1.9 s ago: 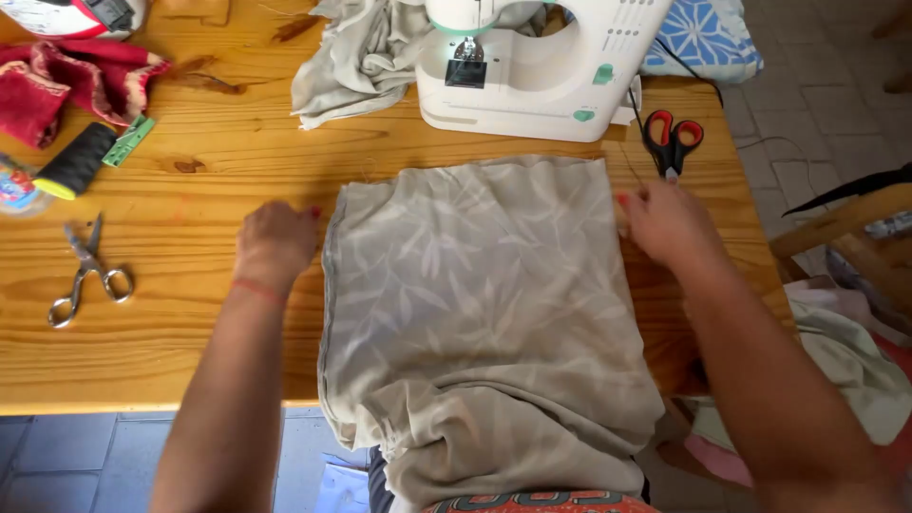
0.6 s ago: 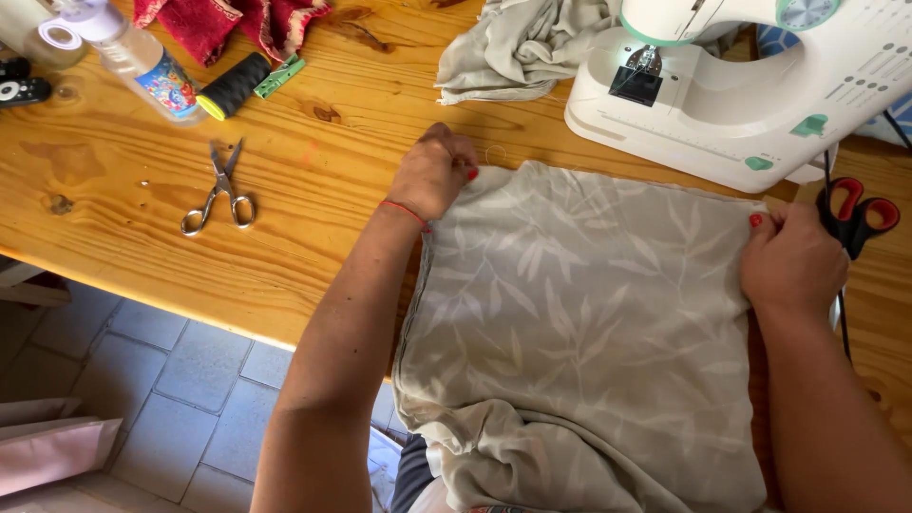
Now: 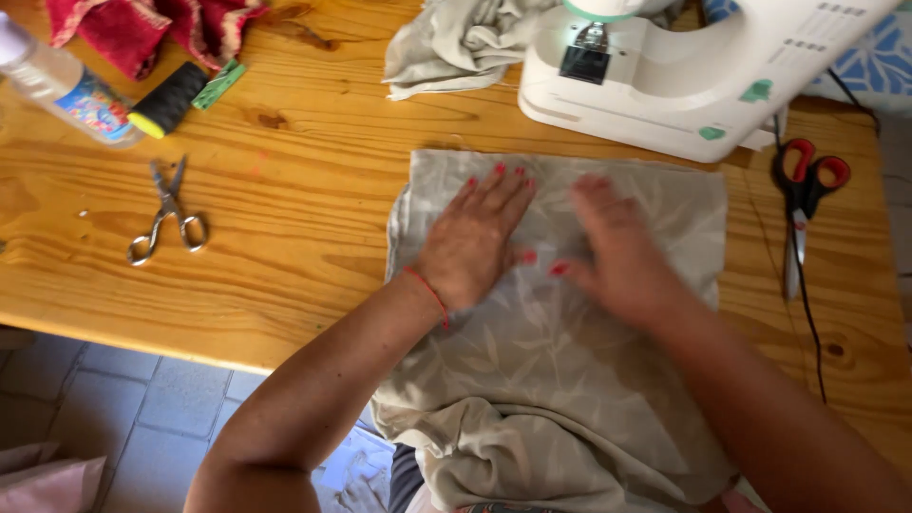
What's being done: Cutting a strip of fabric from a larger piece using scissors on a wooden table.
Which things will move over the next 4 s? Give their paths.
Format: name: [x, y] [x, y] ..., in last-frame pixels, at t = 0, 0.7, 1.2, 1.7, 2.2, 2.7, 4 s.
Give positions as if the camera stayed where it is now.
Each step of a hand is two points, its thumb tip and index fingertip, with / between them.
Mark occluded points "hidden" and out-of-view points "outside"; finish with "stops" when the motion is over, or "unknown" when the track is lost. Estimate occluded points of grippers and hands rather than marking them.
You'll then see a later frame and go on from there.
grey leaf-print fabric: [556, 313] [537, 312] [535, 317] [550, 323] [566, 322] [558, 324] [570, 322]
left hand: [529, 255]/[531, 187] [446, 453]/[481, 442] [476, 480]/[492, 478] [425, 489]/[461, 456] [472, 322]/[450, 228] [432, 219]/[420, 216] [484, 277]/[469, 187]
right hand: [558, 262]/[574, 189] outside/[636, 464] [624, 512]/[594, 489] outside [649, 335]/[679, 253] [617, 304]/[637, 228] [643, 303]/[675, 221]

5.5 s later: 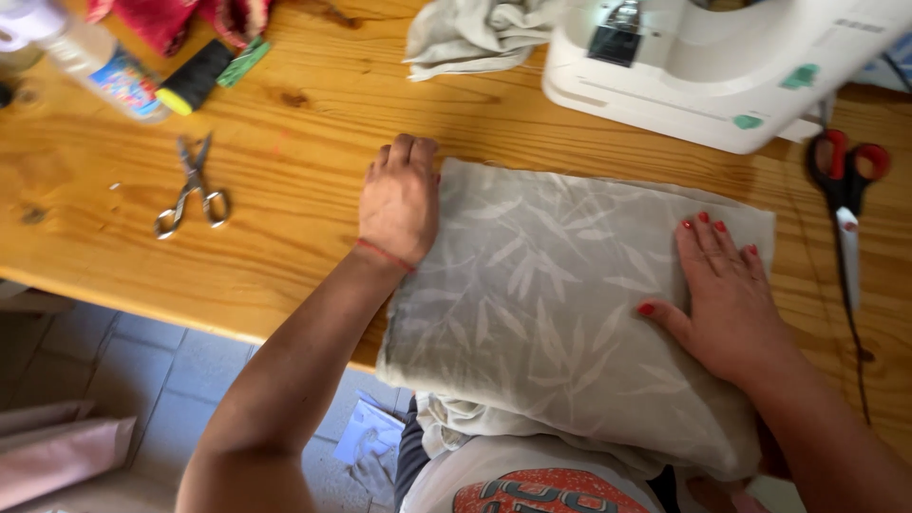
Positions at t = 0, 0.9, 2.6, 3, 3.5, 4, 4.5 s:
grey leaf-print fabric: [574, 306] [541, 306] [557, 311] [556, 310] [543, 300] stops
red and black scissors: [846, 221] [846, 221] hidden outside outside outside outside
left hand: [431, 177]/[431, 153] [521, 326]/[533, 220] [530, 326]/[554, 202] [446, 366]/[465, 261] [529, 323]/[558, 250] outside outside
right hand: [642, 302]/[684, 225] [611, 341]/[656, 245] outside outside outside outside outside

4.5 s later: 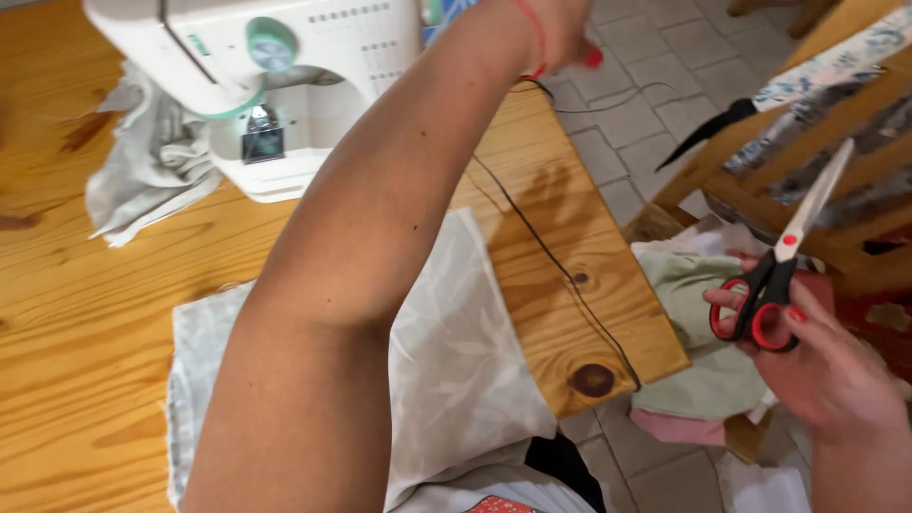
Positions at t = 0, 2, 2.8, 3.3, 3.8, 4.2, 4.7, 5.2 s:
grey leaf-print fabric: [420, 356] [420, 356] [347, 366] [342, 363] [343, 366] stops
red and black scissors: [787, 245] [654, 286] [572, 197] [546, 191] [543, 193] [552, 188] [548, 188] [537, 190]
left hand: [596, 56]/[573, 28] [514, 100]/[529, 98] [517, 370]/[481, 257] stops
right hand: [785, 305]/[745, 263] [696, 348]/[690, 304] [613, 206]/[620, 201] [585, 196]/[589, 181] [580, 199]/[588, 175] [598, 193]/[596, 161] [590, 193]/[592, 157] [576, 197]/[581, 169]

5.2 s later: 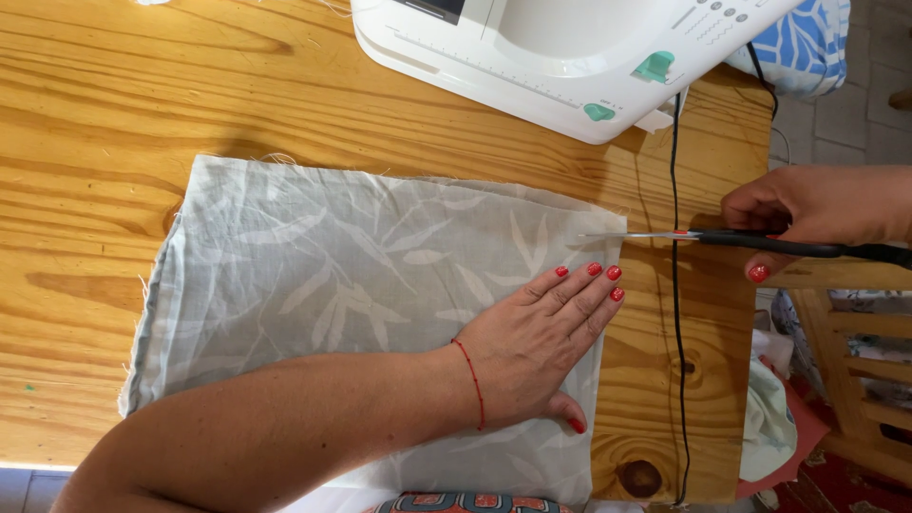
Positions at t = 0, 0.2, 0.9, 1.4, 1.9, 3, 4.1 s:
red and black scissors: [688, 235] [685, 235] [676, 234] [671, 235] [663, 235] [647, 235] [631, 235]
right hand: [735, 278]/[759, 248] [731, 278]/[758, 248] [721, 277]/[758, 227] [713, 276]/[754, 233] [705, 276]/[744, 233] [690, 272]/[724, 234] [672, 277]/[707, 241]

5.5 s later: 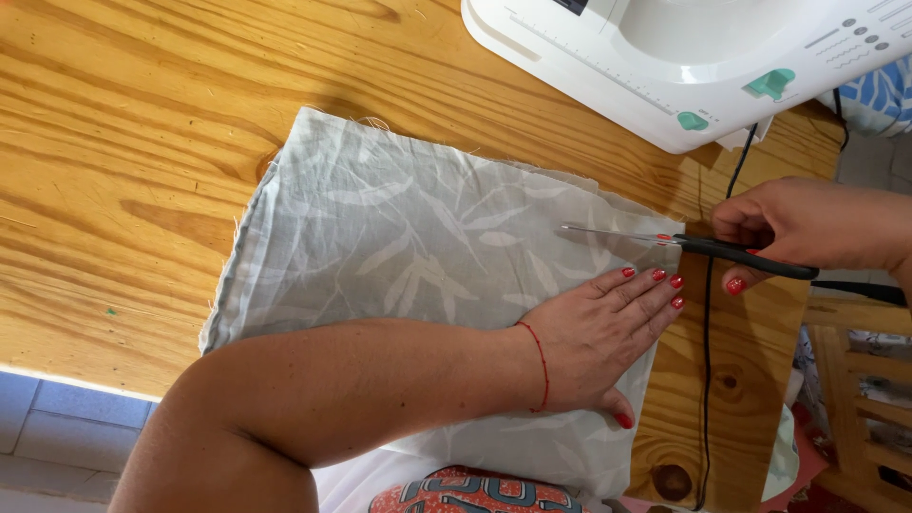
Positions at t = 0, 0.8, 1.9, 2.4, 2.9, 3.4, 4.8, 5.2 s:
grey leaf-print fabric: [445, 299] [447, 301] [450, 299] [453, 300] [453, 299] [457, 301] stops
red and black scissors: [673, 241] [663, 235] [639, 227] [638, 227] [634, 225] [622, 224] [593, 218] [580, 217]
right hand: [712, 286]/[755, 252] [706, 282]/[748, 237] [681, 280]/[710, 251] [678, 278]/[704, 252] [674, 271]/[708, 243] [659, 274]/[695, 243] [627, 267]/[670, 235] [613, 269]/[656, 229]

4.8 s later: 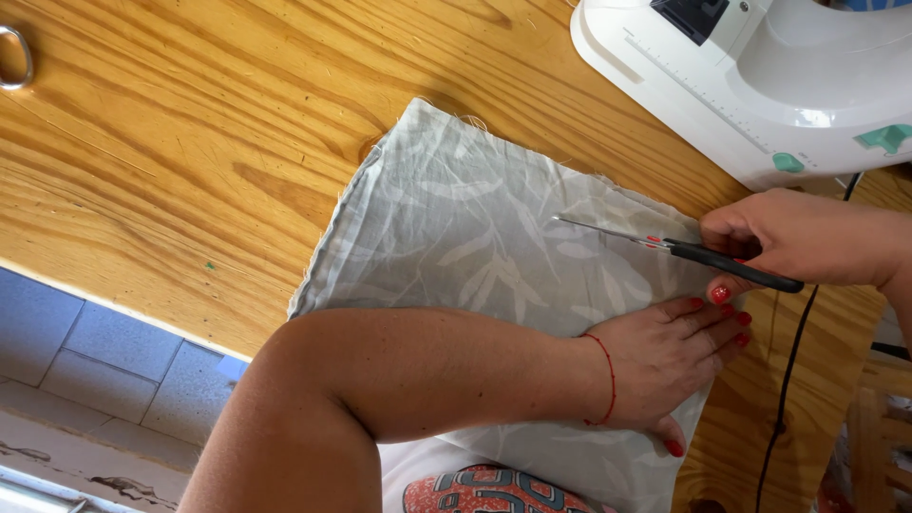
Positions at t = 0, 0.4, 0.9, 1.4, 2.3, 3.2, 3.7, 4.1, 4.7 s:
grey leaf-print fabric: [510, 302] [514, 304] [519, 302] [519, 302] [523, 304] stops
red and black scissors: [661, 244] [650, 240] [639, 234] [635, 234] [635, 235] [623, 231] [615, 226] stops
right hand: [692, 297]/[740, 271] [679, 297]/[729, 264] [670, 292]/[719, 262] [669, 293]/[708, 265] [670, 291]/[717, 260] [661, 287]/[699, 262] [655, 283]/[699, 252] [654, 283]/[697, 250] [648, 281]/[688, 249]

